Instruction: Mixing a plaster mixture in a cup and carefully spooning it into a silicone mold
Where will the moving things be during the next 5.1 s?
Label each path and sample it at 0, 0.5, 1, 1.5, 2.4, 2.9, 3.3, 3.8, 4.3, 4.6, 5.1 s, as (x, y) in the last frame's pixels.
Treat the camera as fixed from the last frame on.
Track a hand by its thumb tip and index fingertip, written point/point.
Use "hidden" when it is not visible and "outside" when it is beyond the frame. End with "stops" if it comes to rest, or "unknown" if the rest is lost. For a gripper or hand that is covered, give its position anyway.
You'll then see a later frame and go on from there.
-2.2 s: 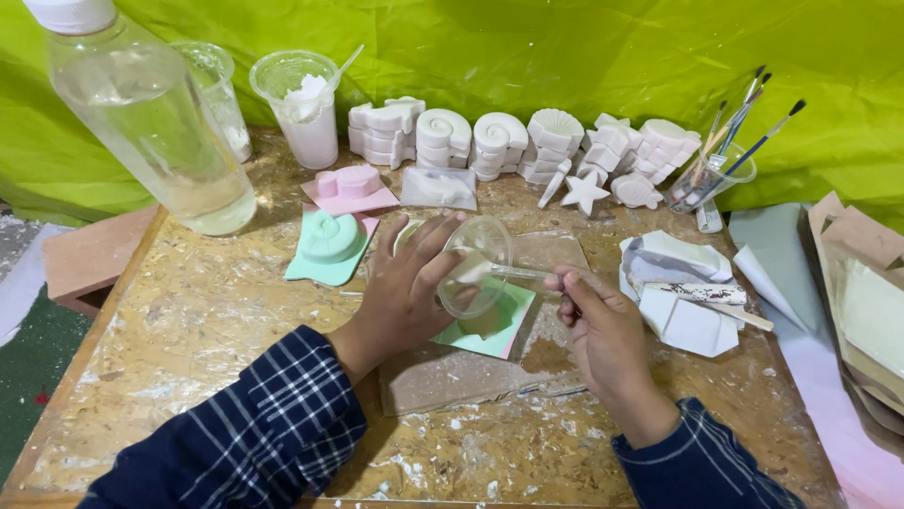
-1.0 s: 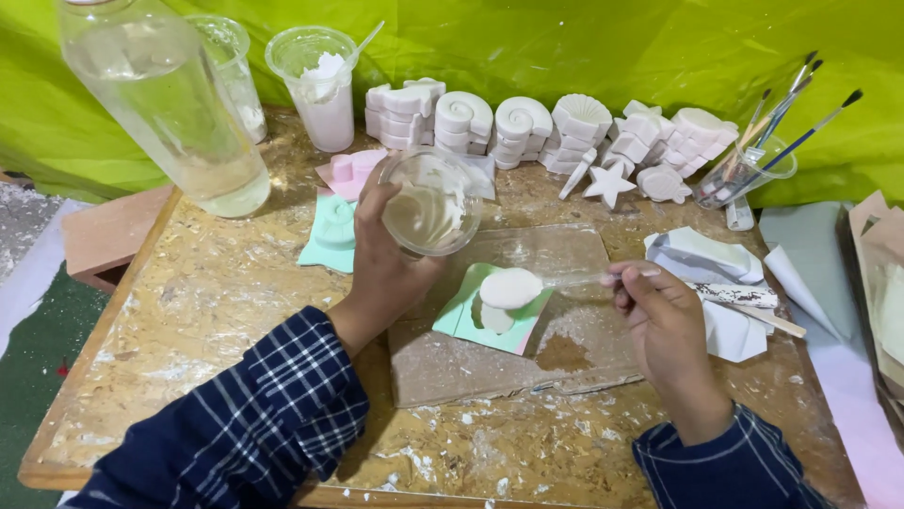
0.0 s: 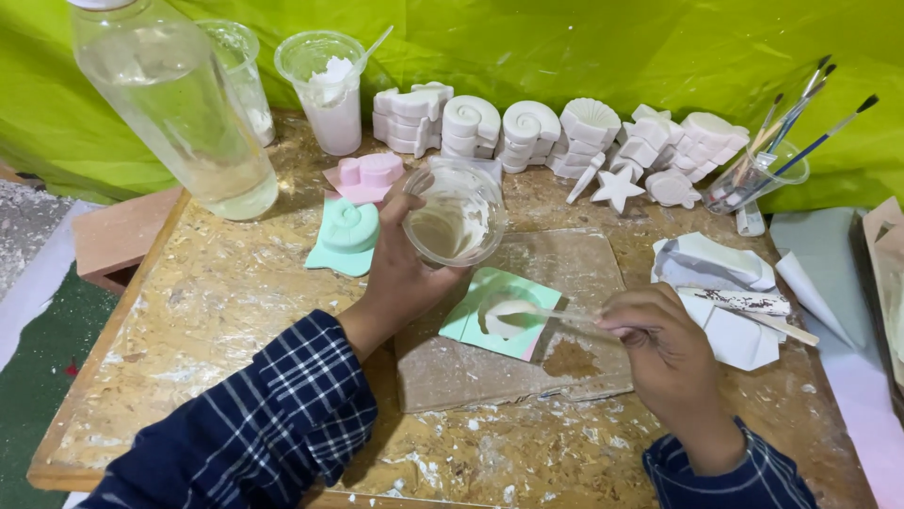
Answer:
clear plastic cup of wet plaster: (448, 215) (452, 216) (451, 217) (452, 219) (475, 263) (473, 246) (464, 239) (460, 223) stops
clear plastic spoon: (559, 317) (555, 313) (546, 303) (554, 310) (518, 286) (535, 264) (568, 257) (592, 271) (568, 298) (564, 307) (560, 318)
left hand: (476, 257)/(424, 204) (477, 260)/(426, 202) (478, 248)/(426, 206) (481, 249)/(424, 210) (517, 292)/(517, 286) (498, 269)/(495, 247) (496, 263)/(477, 233) (482, 251)/(445, 215) stops
right hand: (617, 326)/(600, 325) (613, 324)/(590, 320) (579, 296)/(560, 307) (609, 308)/(588, 315) (546, 297)/(525, 281) (593, 272)/(575, 260) (639, 258)/(622, 250) (664, 251)/(640, 260) (615, 292)/(591, 295) (610, 319)/(586, 314) (598, 329)/(575, 332)

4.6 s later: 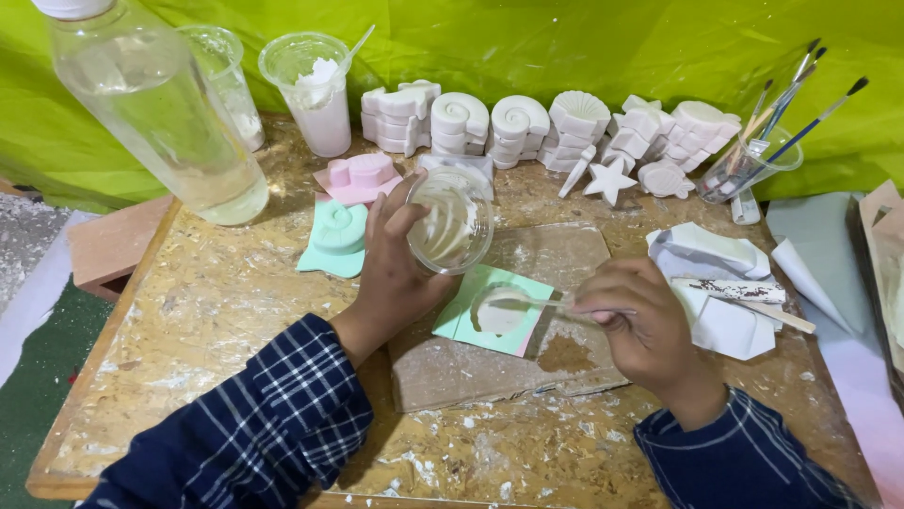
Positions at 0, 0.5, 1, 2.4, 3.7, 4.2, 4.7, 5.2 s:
clear plastic cup of wet plaster: (445, 221) (446, 223) (449, 224) (450, 226) (472, 260) (460, 239) (443, 221) (441, 219)
clear plastic spoon: (551, 303) (548, 313) (540, 320) (538, 324) (509, 289) (524, 263) (578, 263) (583, 277)
left hand: (466, 252)/(427, 214) (468, 251)/(431, 217) (472, 253)/(433, 217) (473, 258)/(434, 218) (504, 299)/(486, 279) (487, 264)/(469, 235) (468, 247)/(422, 209) (471, 250)/(420, 208)
right hand: (597, 313)/(574, 309) (585, 324)/(563, 327) (571, 325)/(550, 333) (569, 328)/(546, 336) (521, 310)/(510, 298) (585, 268)/(571, 260) (643, 240)/(630, 240) (643, 260)/(626, 257)

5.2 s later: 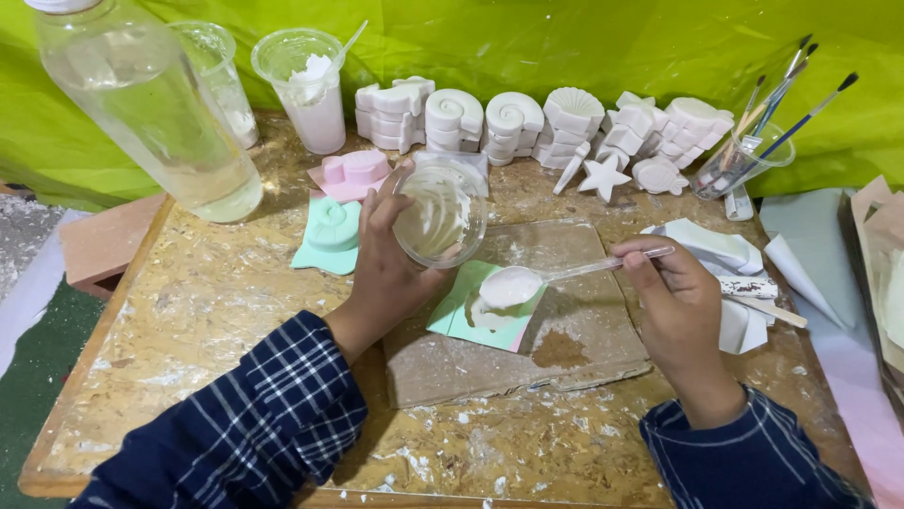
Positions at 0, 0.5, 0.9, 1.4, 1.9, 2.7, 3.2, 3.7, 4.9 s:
clear plastic cup of wet plaster: (435, 213) (436, 215) (438, 215) (438, 215) (437, 216) (440, 221) (473, 254) (478, 256) (487, 265)
clear plastic spoon: (576, 270) (580, 279) (542, 303) (546, 303) (552, 301) (597, 287) (513, 292) stops
left hand: (464, 244)/(414, 202) (466, 243)/(415, 199) (466, 244)/(416, 201) (466, 247)/(416, 202) (467, 244)/(416, 203) (462, 257)/(411, 209) (503, 311)/(490, 298) (494, 302)/(467, 282) (500, 308)/(477, 280)
right hand: (636, 253)/(619, 251) (642, 269)/(621, 274) (585, 299)/(563, 306) (579, 302)/(558, 312) (594, 305)/(571, 317) (666, 299)/(673, 293) (526, 312)/(505, 309) (521, 324)/(495, 309) (514, 317)/(490, 299)

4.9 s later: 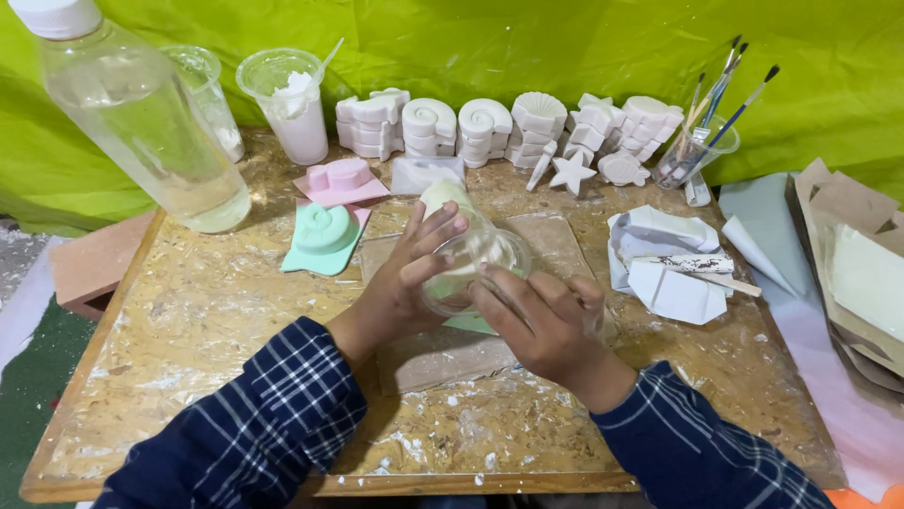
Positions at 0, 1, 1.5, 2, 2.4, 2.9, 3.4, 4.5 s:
clear plastic cup of wet plaster: (465, 252) (463, 252) (464, 248) (457, 241) (443, 230) (425, 218) stops
clear plastic spoon: (489, 274) (486, 271) (490, 270) (495, 268) (495, 257) (540, 234) (542, 265) (538, 271)
left hand: (480, 293)/(455, 264) (481, 290)/(467, 268) (481, 292)/(454, 267) (478, 284)/(455, 263) (467, 261)/(454, 216) (450, 249)/(418, 203) (446, 242)/(405, 201) (449, 251)/(410, 206)
right hand: (490, 292)/(467, 279) (502, 287)/(470, 285) (505, 289)/(490, 279) (512, 287)/(489, 278) (535, 255)/(516, 249) (604, 226)/(587, 221) (600, 258)/(580, 262) (575, 258)/(558, 268)

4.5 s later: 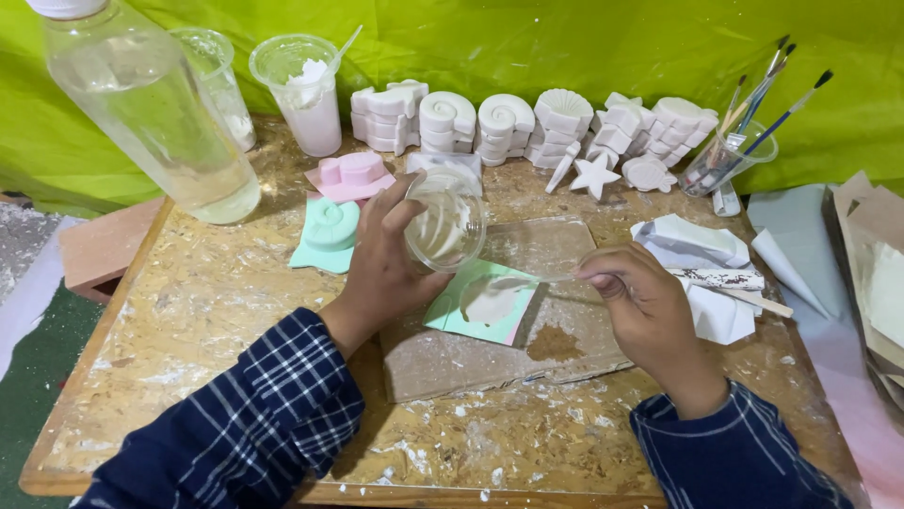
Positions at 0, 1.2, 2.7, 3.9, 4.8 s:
clear plastic cup of wet plaster: (439, 221) (480, 253) (468, 249) (437, 213) (440, 214)
clear plastic spoon: (555, 281) (517, 276) (509, 284) (553, 294) (552, 299)
left hand: (461, 255)/(423, 208) (500, 303)/(476, 276) (495, 284)/(466, 249) (460, 244)/(417, 201) (463, 246)/(420, 199)
right hand: (597, 270)/(578, 279) (525, 291)/(508, 287) (537, 296)/(516, 288) (607, 295)/(582, 295) (597, 297)/(571, 299)

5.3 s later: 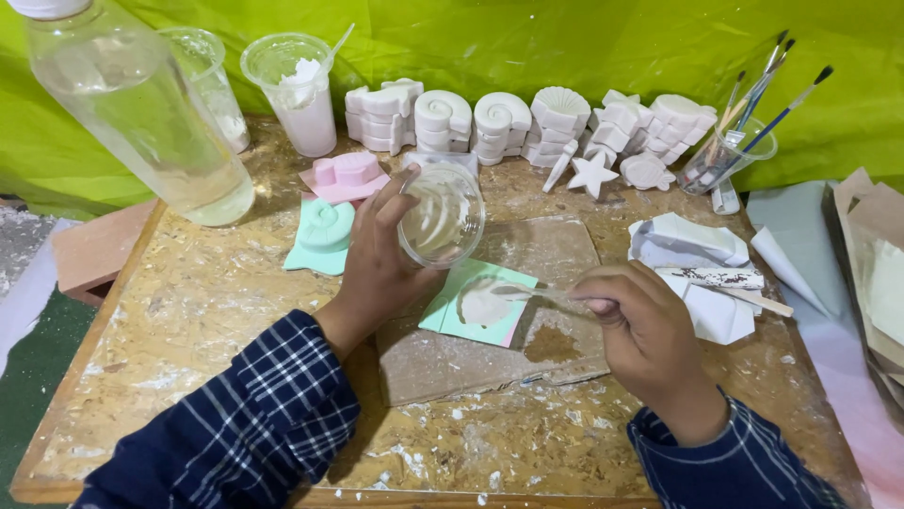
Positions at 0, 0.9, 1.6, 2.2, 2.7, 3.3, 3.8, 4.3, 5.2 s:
clear plastic cup of wet plaster: (436, 216) (439, 222) (475, 258) (475, 256) (474, 254) (476, 254) (471, 247) (464, 247) (438, 218)
clear plastic spoon: (555, 294) (559, 293) (510, 290) (508, 282) (507, 276) (502, 282) (513, 269) (498, 288) (558, 277)
left hand: (461, 245)/(419, 201) (462, 251)/(416, 206) (490, 310)/(484, 280) (490, 302)/(475, 270) (490, 302)/(469, 267) (492, 298)/(469, 266) (490, 297)/(476, 272) (483, 283)/(466, 255) (456, 248)/(414, 193)
right hand: (597, 294)/(572, 298) (613, 296)/(586, 297) (533, 307)/(486, 298) (524, 299)/(507, 296) (524, 300)/(500, 289) (515, 304)/(495, 293) (539, 293)/(513, 280) (513, 301)/(496, 290) (632, 267)/(603, 271)

